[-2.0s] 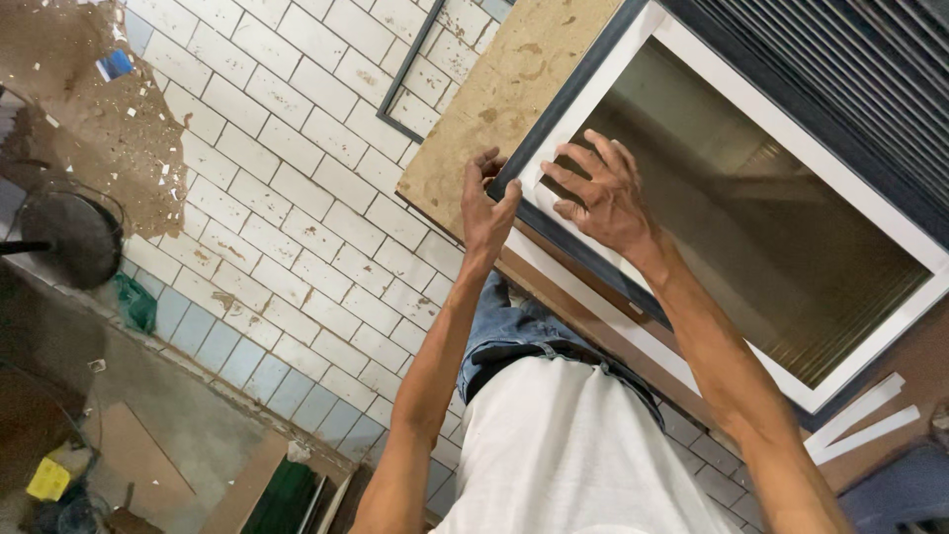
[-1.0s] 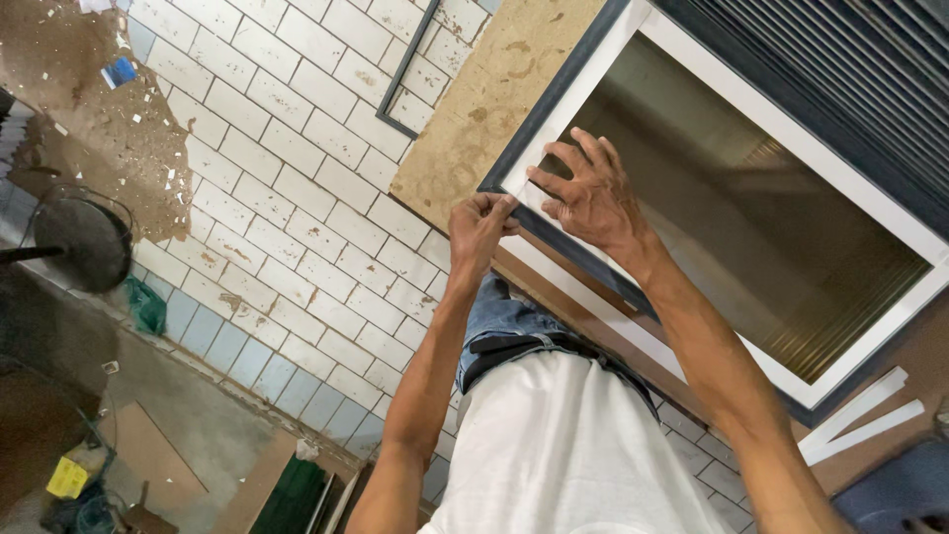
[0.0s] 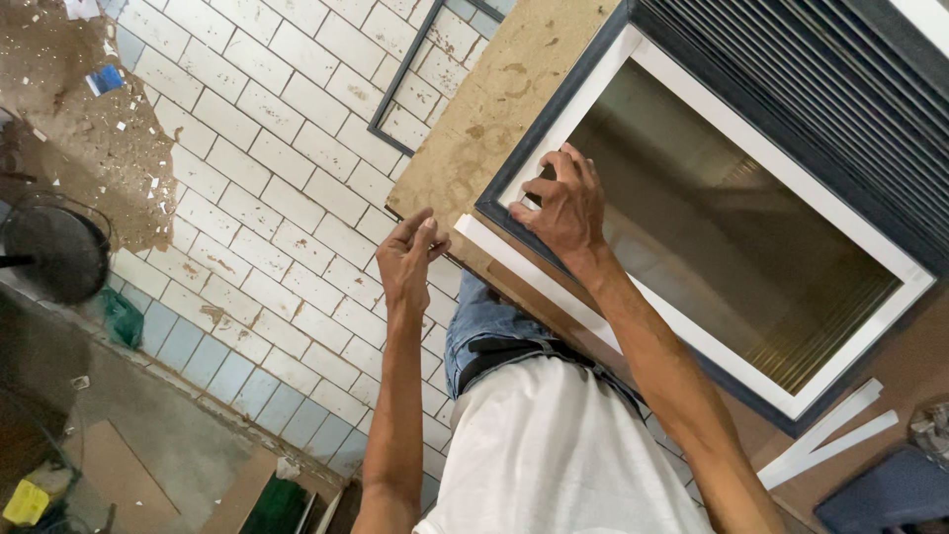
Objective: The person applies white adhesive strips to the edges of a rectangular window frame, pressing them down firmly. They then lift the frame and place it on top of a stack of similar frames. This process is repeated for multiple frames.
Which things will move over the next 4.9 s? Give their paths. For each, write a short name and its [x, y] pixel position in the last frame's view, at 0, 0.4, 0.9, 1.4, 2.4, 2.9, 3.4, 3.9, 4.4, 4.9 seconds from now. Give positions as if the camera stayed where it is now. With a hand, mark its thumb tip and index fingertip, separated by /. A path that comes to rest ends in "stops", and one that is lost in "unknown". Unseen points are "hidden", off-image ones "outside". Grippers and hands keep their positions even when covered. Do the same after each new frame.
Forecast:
gray glazed frame with white border: [713, 220] [713, 220] [713, 220] [695, 240] outside outside outside stops
left hand: [428, 220]/[430, 211] [447, 216]/[448, 206] [494, 175]/[490, 157] [491, 153]/[478, 136] outside outside outside [604, 243]/[611, 236] [640, 323]/[659, 310] [580, 218]/[574, 155]
right hand: [516, 208]/[525, 190] [505, 214]/[527, 189] [558, 248]/[580, 213] [788, 364]/[805, 376] outside outside outside [750, 494]/[761, 492] [739, 440]/[752, 436] [699, 314]/[750, 294]

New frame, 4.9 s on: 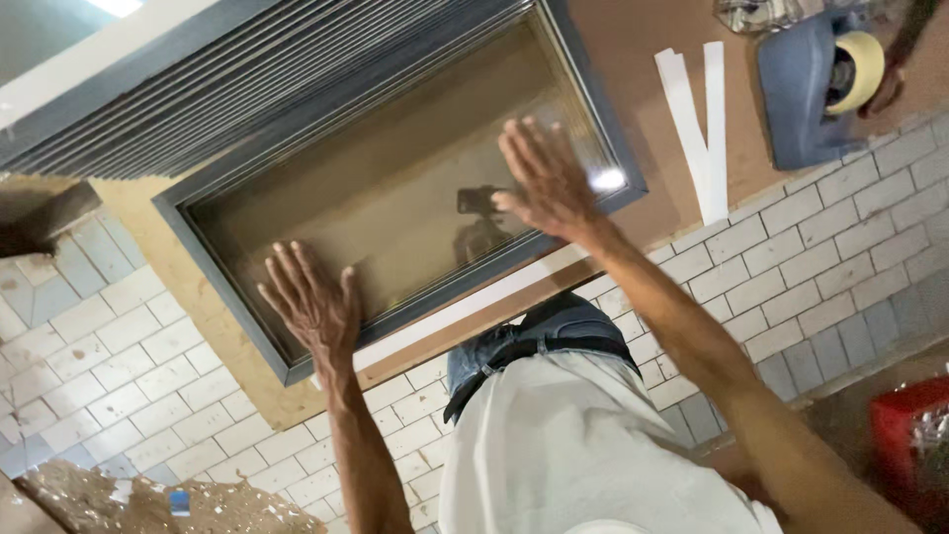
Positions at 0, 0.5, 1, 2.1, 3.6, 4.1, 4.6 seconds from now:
long white strip: [463, 309] [463, 309] [463, 309] [528, 298] [364, 104] [346, 112] [346, 112]
left hand: [352, 269]/[295, 246] [257, 299]/[220, 287] [236, 343]/[194, 311] [461, 344]/[453, 337] [233, 180]/[181, 181] [221, 190]/[173, 193] [474, 324]/[472, 310]
right hand: [497, 197]/[504, 132] [397, 159]/[399, 63] [362, 387]/[312, 352] [624, 249]/[623, 243] outside [690, 96]/[695, 82] [598, 249]/[595, 224]

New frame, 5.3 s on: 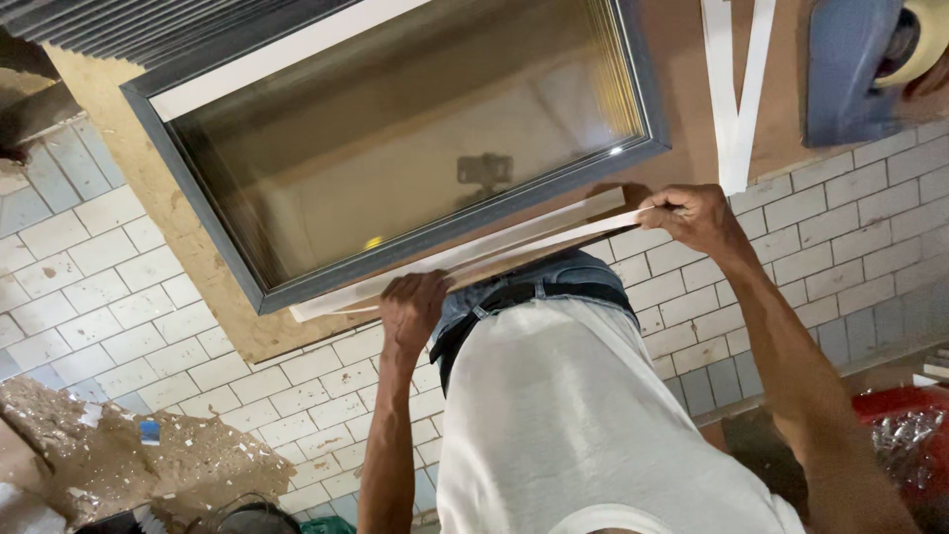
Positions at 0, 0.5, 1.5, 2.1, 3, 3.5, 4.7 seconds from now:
long white strip: [497, 258] [455, 195] [479, 193] stops
short white strip: hidden hidden hidden hidden [746, 99] [667, 96] [652, 98]
left hand: [447, 280]/[441, 278] [328, 252]/[315, 243] [310, 289]/[265, 276] [484, 224]/[477, 201] [574, 219]/[574, 199] [662, 164]/[666, 145] [650, 148]/[646, 141]
right hand: [641, 214]/[641, 206] [639, 121]/[646, 105] [735, 173]/[755, 150] [716, 174]/[743, 152] [738, 161]/[743, 160] [652, 219]/[646, 207] [653, 207]/[637, 197]

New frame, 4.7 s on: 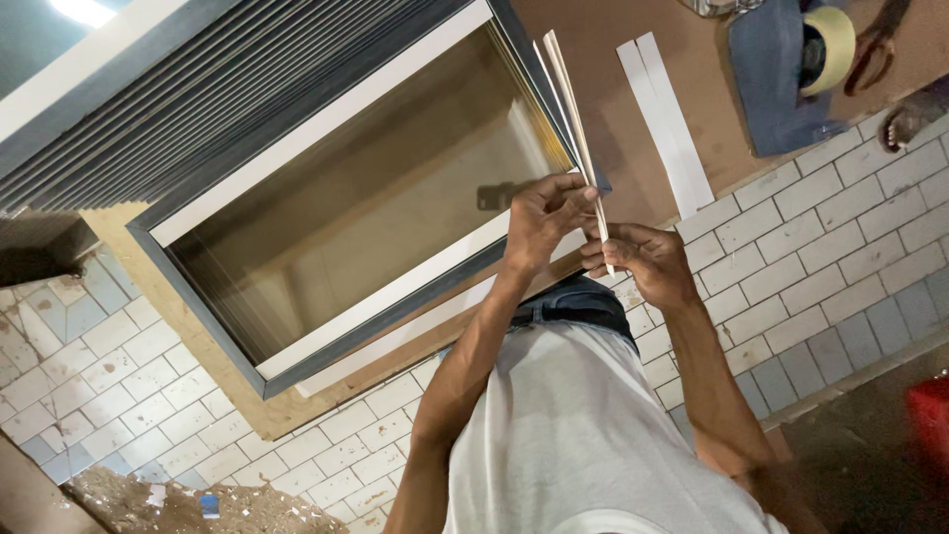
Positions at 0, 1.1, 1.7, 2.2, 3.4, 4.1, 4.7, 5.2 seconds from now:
short white strip: [580, 148] [547, 163] [505, 158] [532, 100] [528, 91] stops
piece of clear tape: hidden hidden hidden hidden hidden hidden [805, 152] [682, 127]
left hand: [589, 192]/[589, 184] [546, 161]/[539, 149] [443, 70]/[452, 54] [528, 105]/[501, 56] [526, 112]/[481, 40] [523, 120]/[478, 49] [520, 122]/[473, 56] [520, 114]/[477, 52]
right hand: [609, 243]/[596, 233] [581, 243]/[578, 244] [590, 199]/[593, 178] [582, 175]/[586, 163] [803, 129]/[795, 127] [815, 158]/[816, 158] [805, 161]/[803, 168] [797, 171]/[772, 151]

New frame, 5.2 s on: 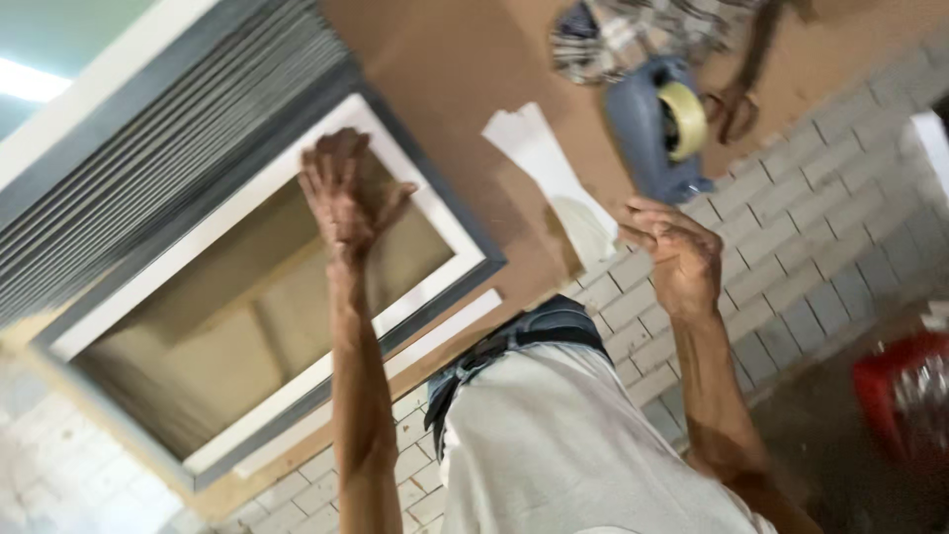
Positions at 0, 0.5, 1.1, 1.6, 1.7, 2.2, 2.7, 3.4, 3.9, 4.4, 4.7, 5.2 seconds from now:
piece of clear tape: [569, 190] [406, 185] [406, 158] [383, 102] [380, 101] [373, 100] hidden hidden hidden hidden hidden hidden
piece of clear tape: hidden hidden hidden hidden hidden hidden hidden hidden hidden [688, 198] [681, 199] [623, 222]
left hand: [417, 188]/[364, 136] [415, 194]/[414, 189] [411, 178]/[405, 171] [398, 142]/[354, 123] [398, 141]/[355, 123] [399, 138]/[351, 121] [404, 140]/[359, 99] [397, 127]/[334, 64] [392, 143]/[304, 84] [421, 270]/[415, 257] [502, 292]/[493, 271] [563, 272]/[561, 252]
right hand: [664, 235]/[643, 216] [454, 175]/[413, 176] [408, 149]/[400, 140] [393, 97]/[389, 90] [387, 93]/[386, 89] [376, 88]/[373, 82] [391, 69]/[360, 47] [679, 155]/[681, 132] [706, 167]/[697, 160] [689, 199]/[689, 191] [681, 202]/[681, 195] [651, 269]/[623, 250]

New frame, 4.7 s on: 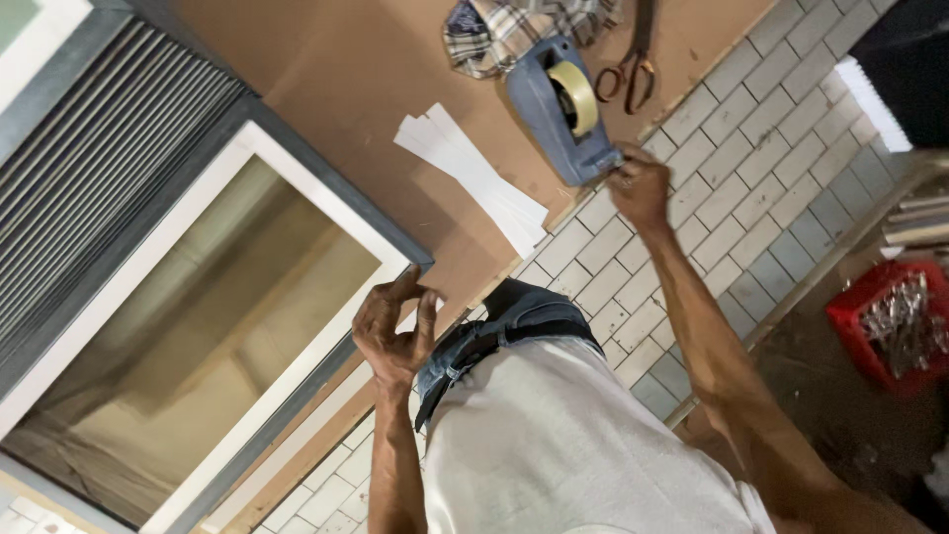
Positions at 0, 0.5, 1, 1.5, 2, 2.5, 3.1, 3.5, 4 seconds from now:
piece of clear tape: [607, 172] [550, 203] [483, 241] [401, 287] [423, 271] [424, 271] hidden hidden hidden
left hand: [429, 291]/[414, 271] [487, 261]/[480, 241] [438, 292]/[438, 285] [392, 289]/[396, 287] [386, 276]/[393, 247] [391, 287]/[402, 251] [390, 274]/[407, 271] [404, 271]/[403, 261] [403, 270]/[397, 258]
right hand: [606, 175]/[606, 168] [576, 243]/[547, 229] [492, 281]/[476, 242] [415, 294]/[415, 280] [448, 278]/[441, 273] [440, 288]/[436, 278] [501, 319]/[514, 283] [634, 267]/[635, 246] [615, 149]/[614, 143]

